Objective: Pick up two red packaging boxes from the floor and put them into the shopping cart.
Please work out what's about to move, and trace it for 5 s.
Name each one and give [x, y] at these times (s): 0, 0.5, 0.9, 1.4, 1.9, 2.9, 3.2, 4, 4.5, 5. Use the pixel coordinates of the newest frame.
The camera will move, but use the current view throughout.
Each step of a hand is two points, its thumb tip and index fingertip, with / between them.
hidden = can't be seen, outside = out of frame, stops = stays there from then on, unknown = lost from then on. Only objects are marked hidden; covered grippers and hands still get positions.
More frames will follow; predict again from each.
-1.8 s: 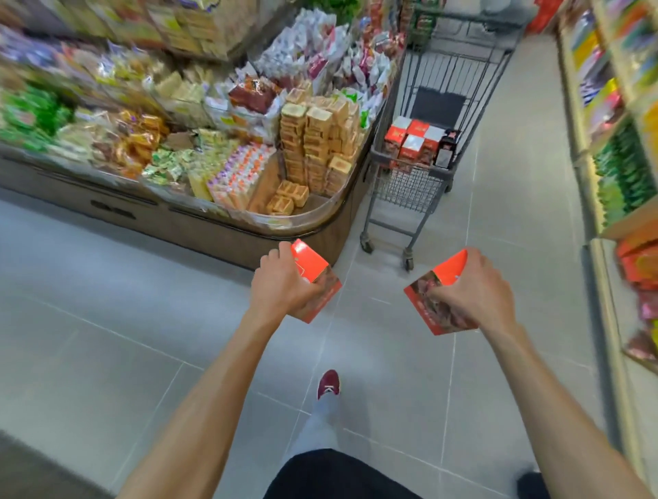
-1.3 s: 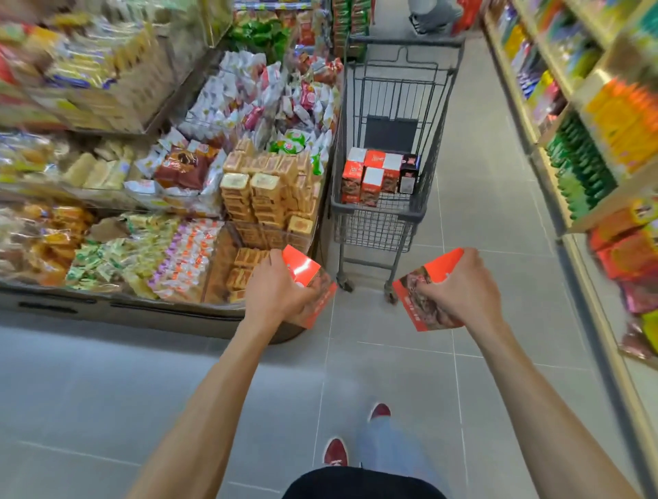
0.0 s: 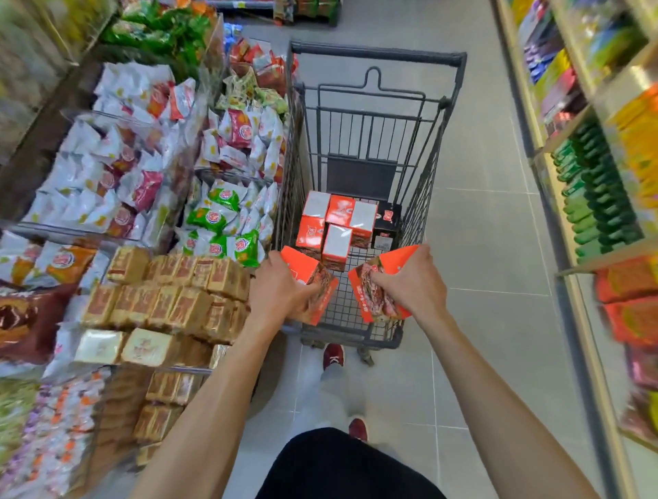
red packaging box: [309, 285] [315, 260] [317, 253] [313, 259] [313, 257] [312, 264] stops
red packaging box: [381, 285] [363, 260] [371, 262] [358, 270] [352, 272] [337, 267] [332, 268] [340, 268] stops
left hand: [325, 284]/[285, 265] [331, 259]/[297, 249] [334, 256]/[300, 248] [325, 269]/[298, 258] [327, 265]/[300, 257] [285, 232]/[272, 225] [288, 240]/[281, 234] [288, 238]/[273, 221] [264, 232]/[246, 220] [157, 408]/[121, 420]
right hand: [366, 270]/[413, 250] [349, 248]/[389, 240] [357, 255]/[392, 246] [347, 262]/[377, 254] [341, 265]/[369, 261] [320, 260]/[353, 263] [319, 261]/[347, 265] [341, 240]/[348, 239] [331, 210]/[331, 196] [233, 281]/[214, 251]

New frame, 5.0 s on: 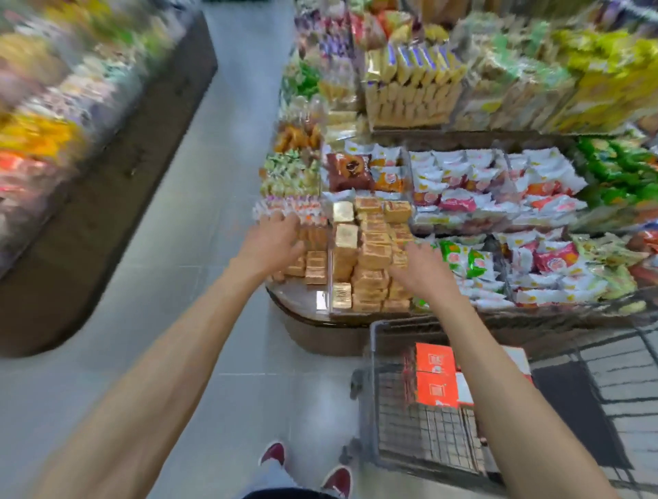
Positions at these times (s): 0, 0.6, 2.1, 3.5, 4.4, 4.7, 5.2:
left hand: [299, 244]/[291, 229] outside outside outside outside outside outside
right hand: [389, 267]/[407, 248] [29, 322]/[43, 283] outside outside outside outside outside

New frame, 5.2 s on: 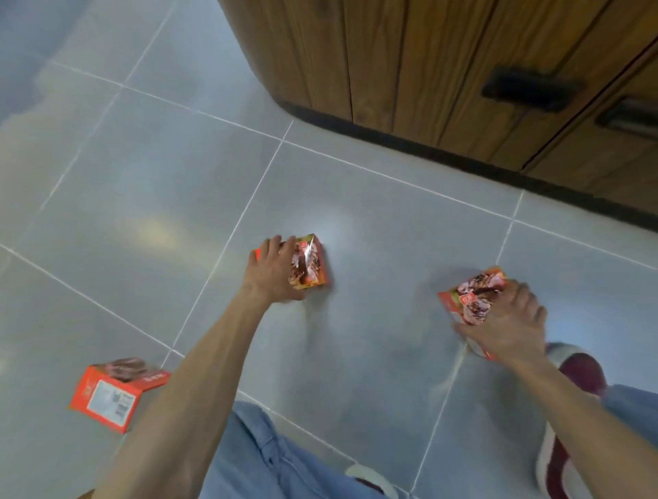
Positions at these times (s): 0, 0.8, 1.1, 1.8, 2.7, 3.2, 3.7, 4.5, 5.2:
red packaging box: [296, 263] [316, 271] [330, 279] hidden hidden hidden hidden hidden hidden
left hand: [309, 300]/[291, 240] [339, 296]/[310, 243] [350, 298]/[309, 249] unknown
right hand: [450, 332]/[515, 293] [452, 314]/[516, 288] [454, 306]/[522, 266] unknown

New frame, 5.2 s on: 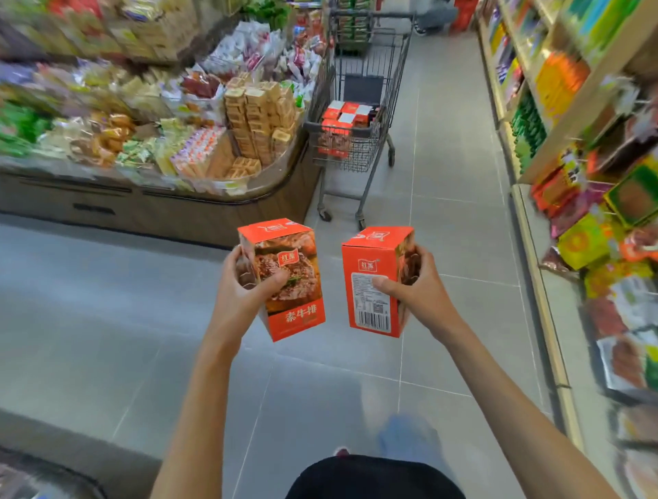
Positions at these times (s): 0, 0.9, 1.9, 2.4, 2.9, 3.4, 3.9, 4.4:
red packaging box: [285, 279] [340, 109] [324, 61] [336, 51] [338, 59] [335, 71] [338, 79] [341, 81]
red packaging box: [378, 280] [406, 110] [366, 63] [366, 64] [362, 82] [362, 101] [360, 108] [361, 108]
left hand: [288, 274]/[256, 241] [345, 99]/[321, 99] [326, 52]/[312, 57] [338, 44]/[324, 49] [341, 52]/[328, 59] [337, 66]/[327, 73] [339, 80]/[332, 80] [342, 83]/[335, 81]
right hand: [370, 285]/[402, 249] [402, 116]/[418, 108] [362, 75]/[380, 68] [361, 72]/[378, 72] [357, 93]/[374, 91] [359, 115]/[374, 109] [359, 127]/[370, 111] [359, 127]/[370, 116]

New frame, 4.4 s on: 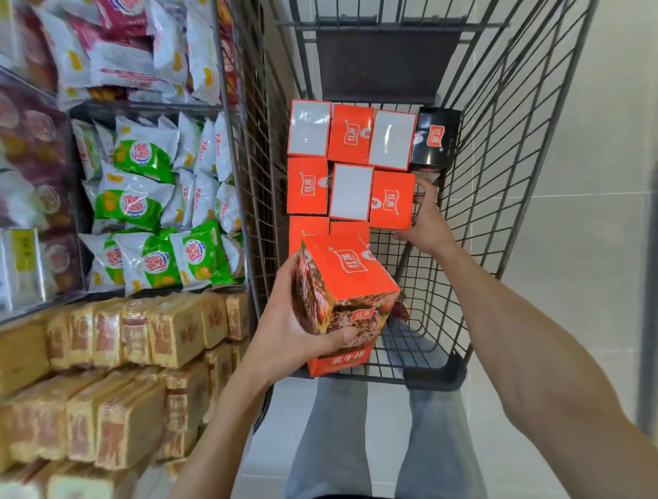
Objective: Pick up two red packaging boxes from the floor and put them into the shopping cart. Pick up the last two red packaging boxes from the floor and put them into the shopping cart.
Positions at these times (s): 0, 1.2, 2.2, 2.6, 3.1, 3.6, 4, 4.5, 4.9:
red packaging box: [345, 301] [422, 319] [432, 265] [402, 258] [392, 255] [386, 258] stops
left hand: [355, 332]/[313, 250] [438, 400]/[370, 260] [267, 211]/[247, 206] [239, 203]/[262, 205] [239, 211]/[260, 208] [243, 210]/[259, 210] [268, 237]/[248, 213] [505, 209]/[480, 146] outside
right hand: [392, 240]/[415, 180] [421, 353]/[443, 335] [405, 276]/[461, 256] [375, 267]/[421, 256] [365, 259]/[403, 252] [385, 258]/[404, 254] [423, 266]/[440, 249] outside outside

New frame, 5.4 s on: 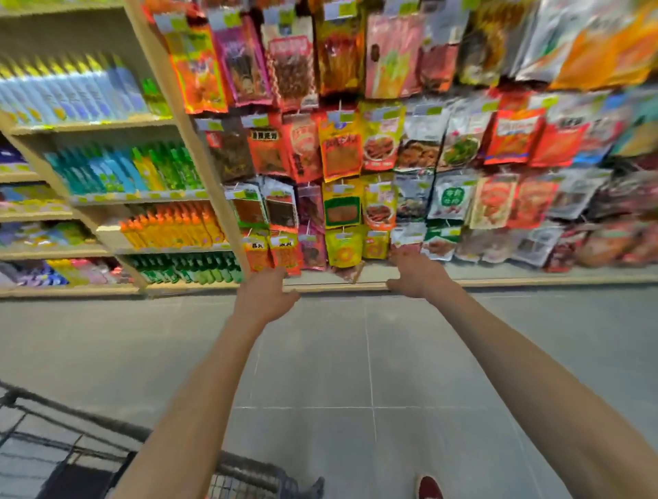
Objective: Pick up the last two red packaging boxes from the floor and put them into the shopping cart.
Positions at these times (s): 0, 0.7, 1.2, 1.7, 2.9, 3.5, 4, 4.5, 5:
left hand: [297, 292]/[285, 277] [604, 249]/[586, 238] outside outside outside outside outside outside outside
right hand: [387, 284]/[394, 263] outside outside outside outside outside outside outside outside

